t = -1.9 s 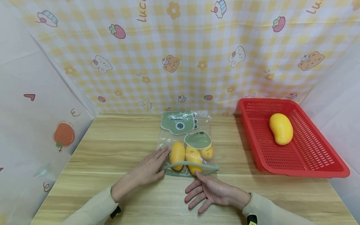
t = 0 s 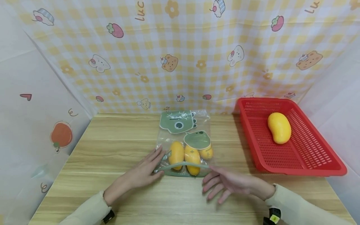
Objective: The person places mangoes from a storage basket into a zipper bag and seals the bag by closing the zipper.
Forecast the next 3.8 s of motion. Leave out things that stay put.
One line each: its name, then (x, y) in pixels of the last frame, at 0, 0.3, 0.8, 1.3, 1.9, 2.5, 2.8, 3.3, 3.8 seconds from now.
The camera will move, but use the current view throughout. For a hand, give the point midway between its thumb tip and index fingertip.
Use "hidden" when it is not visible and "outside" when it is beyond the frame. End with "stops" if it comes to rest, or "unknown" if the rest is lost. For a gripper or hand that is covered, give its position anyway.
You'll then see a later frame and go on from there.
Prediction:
right hand: (205, 177) (212, 173) (221, 169) (228, 166) (245, 148) (256, 136) (262, 129) (274, 119) (276, 119)

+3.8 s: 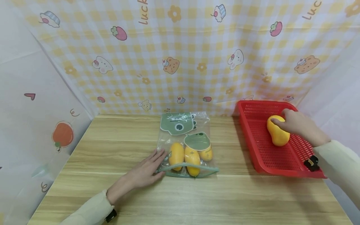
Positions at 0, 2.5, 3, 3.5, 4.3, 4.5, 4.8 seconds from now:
large yellow mango: (278, 130) hidden hidden (278, 121) (284, 117) (282, 119) (276, 121)

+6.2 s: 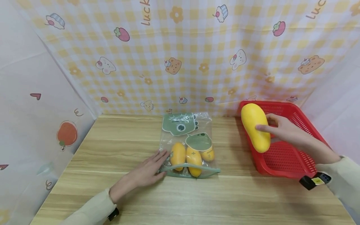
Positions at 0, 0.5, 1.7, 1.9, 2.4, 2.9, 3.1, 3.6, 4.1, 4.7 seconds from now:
large yellow mango: (256, 127) (248, 132) (230, 153) (228, 156) (224, 160) (220, 167) (219, 171) (214, 177) (212, 185) (207, 195)
right hand: (257, 125) (249, 129) (229, 149) (227, 151) (223, 155) (219, 163) (218, 166) (213, 173) (210, 180) (205, 190)

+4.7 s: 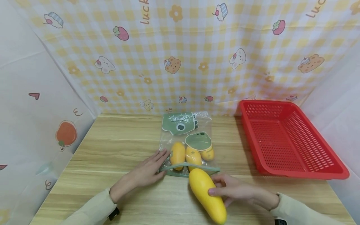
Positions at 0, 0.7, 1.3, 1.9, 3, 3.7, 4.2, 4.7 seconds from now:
large yellow mango: (207, 195) (202, 204) (188, 200) (184, 194) (184, 193) (182, 194) (181, 194) (182, 191)
right hand: (205, 190) (200, 200) (187, 197) (182, 192) (180, 191) (179, 196) (180, 200) (180, 194)

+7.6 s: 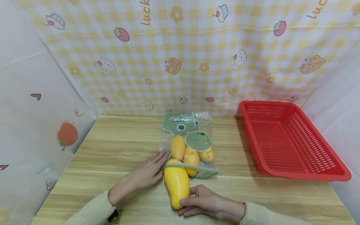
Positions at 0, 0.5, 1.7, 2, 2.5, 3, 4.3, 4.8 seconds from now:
right hand: (177, 204) (177, 203) (177, 205) (178, 204) (177, 204) (176, 202) (171, 211) (170, 210)

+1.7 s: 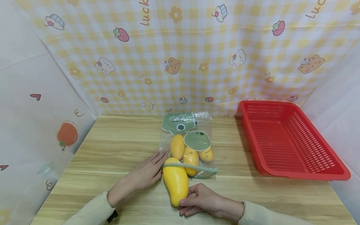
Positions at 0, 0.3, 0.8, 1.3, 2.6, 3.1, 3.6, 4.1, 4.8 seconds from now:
right hand: (177, 205) (177, 204) (177, 203) (176, 202) (171, 211) (169, 209) (167, 208) (167, 205) (159, 211)

